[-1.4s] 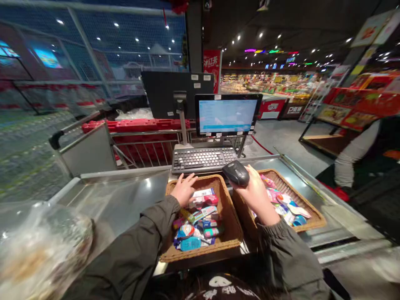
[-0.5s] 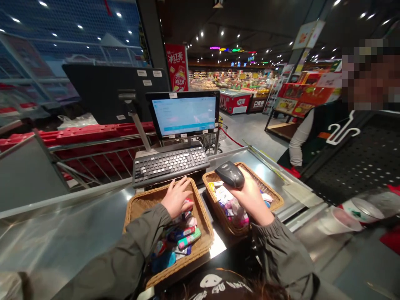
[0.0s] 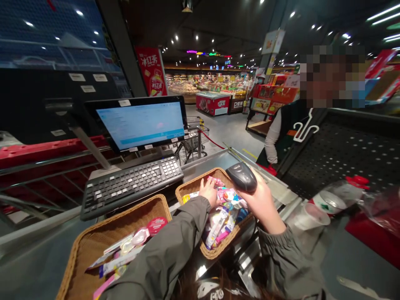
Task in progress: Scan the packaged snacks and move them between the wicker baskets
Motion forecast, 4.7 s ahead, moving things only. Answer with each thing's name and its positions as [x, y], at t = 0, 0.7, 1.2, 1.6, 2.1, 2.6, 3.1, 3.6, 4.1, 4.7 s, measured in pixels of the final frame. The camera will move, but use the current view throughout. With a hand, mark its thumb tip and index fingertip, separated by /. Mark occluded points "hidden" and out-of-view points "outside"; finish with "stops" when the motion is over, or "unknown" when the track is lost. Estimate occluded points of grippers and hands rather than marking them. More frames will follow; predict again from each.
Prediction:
black barcode scanner: [242, 178] [238, 172] [200, 172] [174, 184] [167, 189] [160, 196] [160, 201] [169, 204] [226, 183] [241, 167]
flat pink snack packet: [216, 182] [208, 177] [160, 162] [133, 168] [123, 172] [116, 178] [128, 199] [140, 250] stops
left hand: [222, 203]/[217, 194] [203, 185]/[200, 176] [153, 174]/[152, 157] [129, 181]/[126, 160] [116, 185]/[114, 164] [111, 192]/[105, 170] [122, 215]/[117, 202] [132, 274]/[133, 245] [187, 213]/[186, 201] [201, 210]/[202, 202]
right hand: [235, 185]/[241, 172] [233, 179]/[237, 167] [193, 184]/[198, 165] [167, 199]/[174, 175] [157, 205]/[168, 181] [152, 212]/[163, 183] [153, 216]/[157, 195] [164, 218]/[169, 196] [218, 193]/[228, 175] [234, 174]/[240, 162]

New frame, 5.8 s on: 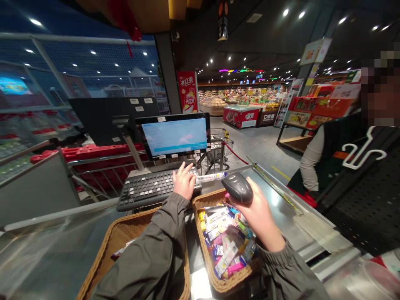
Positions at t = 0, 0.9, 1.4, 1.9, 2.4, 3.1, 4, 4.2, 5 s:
black barcode scanner: [238, 187] [194, 198] [177, 207] [183, 208] [167, 212] [213, 212] [257, 192] [258, 187] [255, 183]
long white stick snack: [210, 178] [184, 169] [166, 174] [155, 199] [145, 244] hidden [138, 247] stops
pink bottle-shaped candy: [233, 199] [233, 199] [233, 199] [233, 199] [233, 199] [233, 199] [233, 199] [236, 200] [231, 207]
left hand: [194, 176]/[197, 181] [167, 171]/[172, 176] [149, 176]/[155, 181] [139, 198]/[144, 204] [137, 235]/[139, 241] [192, 215]/[193, 208] [224, 198]/[227, 194] [229, 196]/[230, 196] [227, 207]/[226, 204]
right hand: [231, 196]/[235, 182] [192, 212]/[193, 193] [172, 219]/[177, 198] [176, 219]/[181, 201] [161, 226]/[164, 211] [204, 222]/[213, 202] [248, 200]/[256, 185] [250, 192]/[259, 179] [249, 188]/[252, 180]

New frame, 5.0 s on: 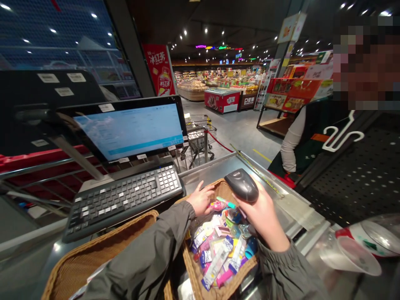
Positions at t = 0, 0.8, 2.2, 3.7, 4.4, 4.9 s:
black barcode scanner: [242, 185] [238, 185] [217, 206] [113, 287] [132, 251] [200, 237]
pink bottle-shaped candy: [217, 206] [213, 208] [186, 175] [114, 232] [123, 273] hidden
left hand: [213, 208]/[212, 204] [205, 214]/[206, 208] [170, 186]/[170, 182] [88, 255]/[84, 253] outside/[104, 286] [168, 255]/[166, 235]
right hand: [235, 193]/[238, 180] [232, 195]/[236, 180] [210, 222]/[214, 192] outside/[111, 270] [116, 278]/[135, 237] [179, 264]/[197, 227]

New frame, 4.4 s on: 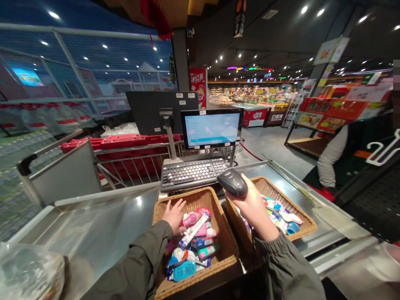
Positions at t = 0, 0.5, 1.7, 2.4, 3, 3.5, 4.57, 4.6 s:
black barcode scanner: [233, 182] [280, 174] [291, 166] [259, 160] [235, 175] [231, 182] [230, 193] [231, 193]
pink bottle-shaped candy: [191, 219] hidden hidden [205, 213] [205, 213] [205, 213] hidden hidden
pale pink wrapped lollipop: hidden hidden [251, 191] [229, 153] [217, 151] [213, 152] [196, 218] [196, 218]
left hand: [185, 231]/[183, 221] [231, 209]/[227, 197] [248, 195]/[248, 189] [219, 160]/[222, 155] [204, 158]/[209, 151] [202, 162]/[203, 155] [190, 229]/[192, 218] [190, 229]/[191, 218]
right hand: [228, 191]/[230, 178] [270, 182]/[273, 174] [284, 173]/[287, 163] [254, 169]/[257, 153] [230, 186]/[231, 168] [227, 193]/[229, 176] [227, 204]/[229, 188] [227, 203]/[229, 188]

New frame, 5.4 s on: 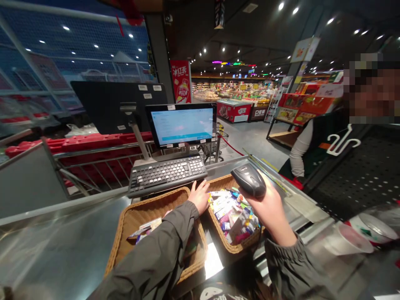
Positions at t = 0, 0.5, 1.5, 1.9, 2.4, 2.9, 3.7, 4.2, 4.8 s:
black barcode scanner: [249, 179] [256, 169] [258, 166] [258, 167] [258, 167] [257, 167] [235, 173] [203, 173] [197, 182]
flat pink snack packet: hidden hidden hidden [226, 194] [226, 194] [227, 196] [196, 153] [175, 154] [166, 155]
left hand: [210, 202]/[209, 199] [221, 196]/[220, 193] [235, 185]/[234, 187] [225, 206]/[220, 196] [226, 201]/[218, 194] [222, 204]/[219, 195] [184, 158]/[189, 151] [161, 161]/[167, 154] [153, 162]/[159, 155]
right hand: [241, 188]/[246, 175] [250, 176]/[256, 164] [253, 170]/[256, 162] [254, 172]/[255, 164] [253, 172]/[255, 163] [253, 174]/[256, 163] [229, 180]/[232, 165] [196, 184]/[201, 168] [191, 192]/[198, 172]

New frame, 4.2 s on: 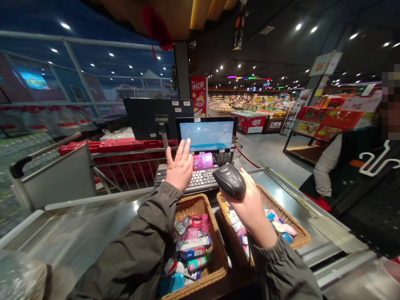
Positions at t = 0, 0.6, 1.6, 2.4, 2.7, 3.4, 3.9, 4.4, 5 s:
black barcode scanner: [229, 181] [224, 188] [224, 195] [250, 193] [270, 190] [271, 177] [270, 176] [274, 177] [261, 184]
flat pink snack packet: [202, 161] [195, 161] [192, 166] [190, 228] [191, 229] [195, 230] stops
yellow snack packet: [231, 206] [231, 206] [231, 206] [231, 206] [231, 206] hidden hidden hidden [231, 167]
left hand: [190, 166]/[195, 161] [183, 166]/[188, 161] [181, 171]/[186, 164] [186, 244]/[183, 228] [219, 217]/[213, 213] [231, 207]/[229, 209] [237, 209]/[237, 214] [235, 200]/[236, 206] [219, 170]/[222, 168]
right hand: [223, 190]/[227, 176] [219, 197]/[225, 179] [218, 202]/[222, 186] [244, 203]/[246, 192] [263, 197]/[266, 190] [266, 183]/[267, 173] [265, 181]/[264, 175] [268, 184]/[268, 177] [256, 192]/[255, 178]

